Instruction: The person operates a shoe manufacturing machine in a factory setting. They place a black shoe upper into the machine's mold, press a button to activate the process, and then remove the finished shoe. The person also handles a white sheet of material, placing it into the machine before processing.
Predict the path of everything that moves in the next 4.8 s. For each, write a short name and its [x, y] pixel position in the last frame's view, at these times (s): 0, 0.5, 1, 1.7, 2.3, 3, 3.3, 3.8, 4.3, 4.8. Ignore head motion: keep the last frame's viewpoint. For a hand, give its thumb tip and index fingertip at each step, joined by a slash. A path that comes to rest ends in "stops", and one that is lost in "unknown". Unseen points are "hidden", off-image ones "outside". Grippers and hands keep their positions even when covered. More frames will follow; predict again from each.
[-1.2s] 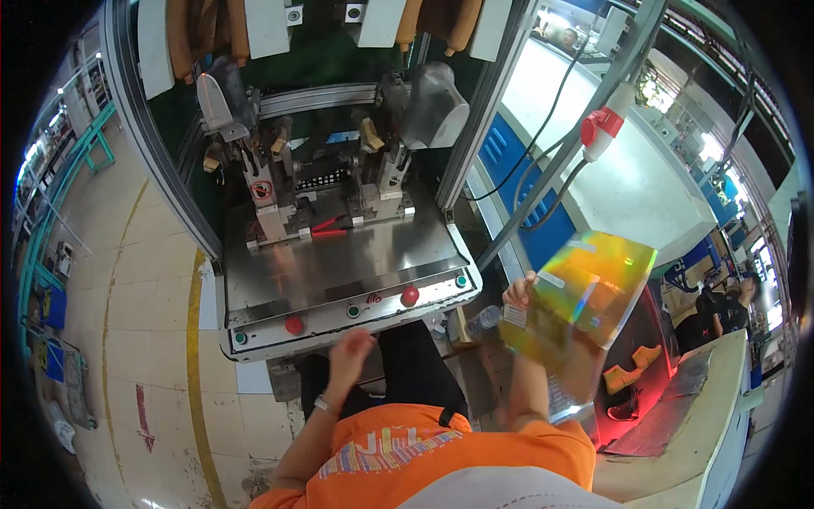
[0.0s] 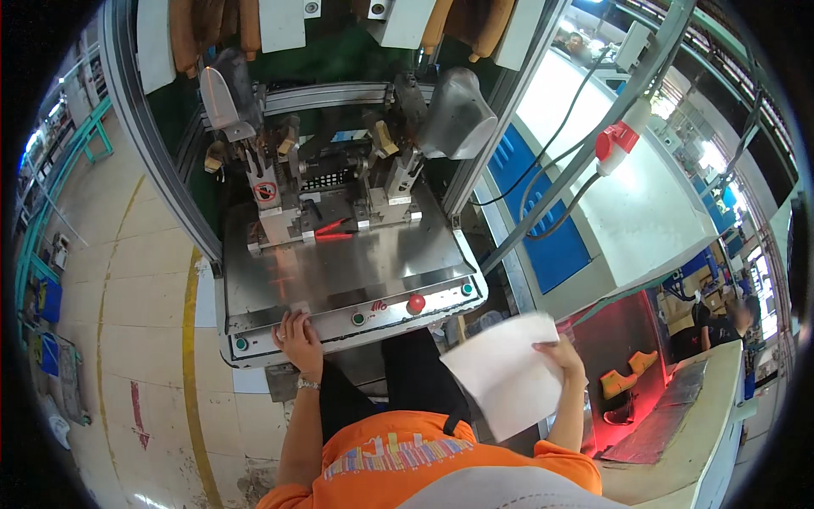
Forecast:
white sheet with holographic back: [509, 373] [590, 346] [492, 355] [476, 227] [468, 217] [464, 201] [479, 200] [468, 196] [464, 200] [462, 199]
left hand: [305, 322]/[305, 316] [307, 323]/[307, 316] [308, 325]/[307, 314] [308, 324]/[307, 312] [309, 324]/[309, 312] [305, 326]/[305, 313] [306, 326]/[304, 313] [304, 325]/[304, 312] [305, 327]/[305, 313] [363, 294]/[362, 286]
right hand: [539, 345]/[540, 331] [544, 343]/[540, 331] [528, 336]/[527, 323] [499, 208]/[501, 206] [515, 194]/[512, 193] [470, 240]/[474, 237] [476, 248]/[478, 244] [467, 242]/[469, 235] [465, 242]/[470, 237] [365, 275]/[362, 270]

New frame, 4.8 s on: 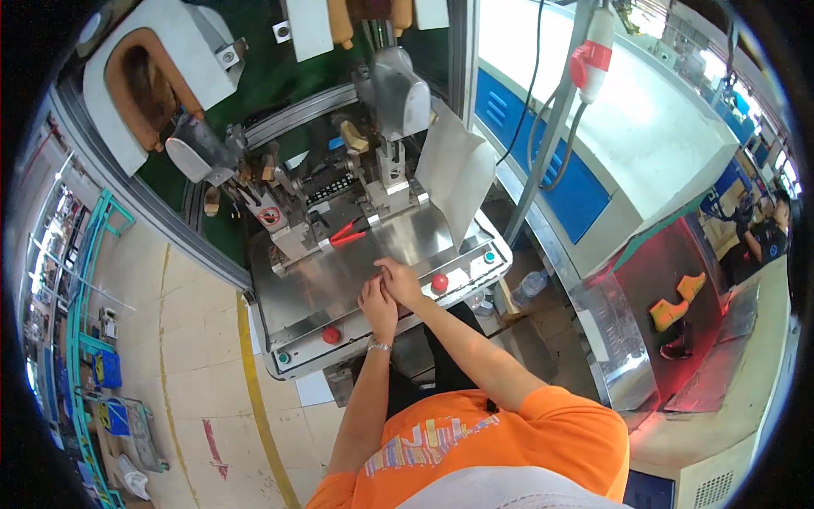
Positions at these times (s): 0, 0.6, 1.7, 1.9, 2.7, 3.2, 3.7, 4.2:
right hand: [382, 268]/[378, 264] [380, 273]/[378, 269] [379, 276]/[376, 270] [378, 277]/[376, 270] [372, 284]/[372, 278] [371, 283]/[373, 277] [371, 285]/[373, 279] [379, 280]/[377, 276]

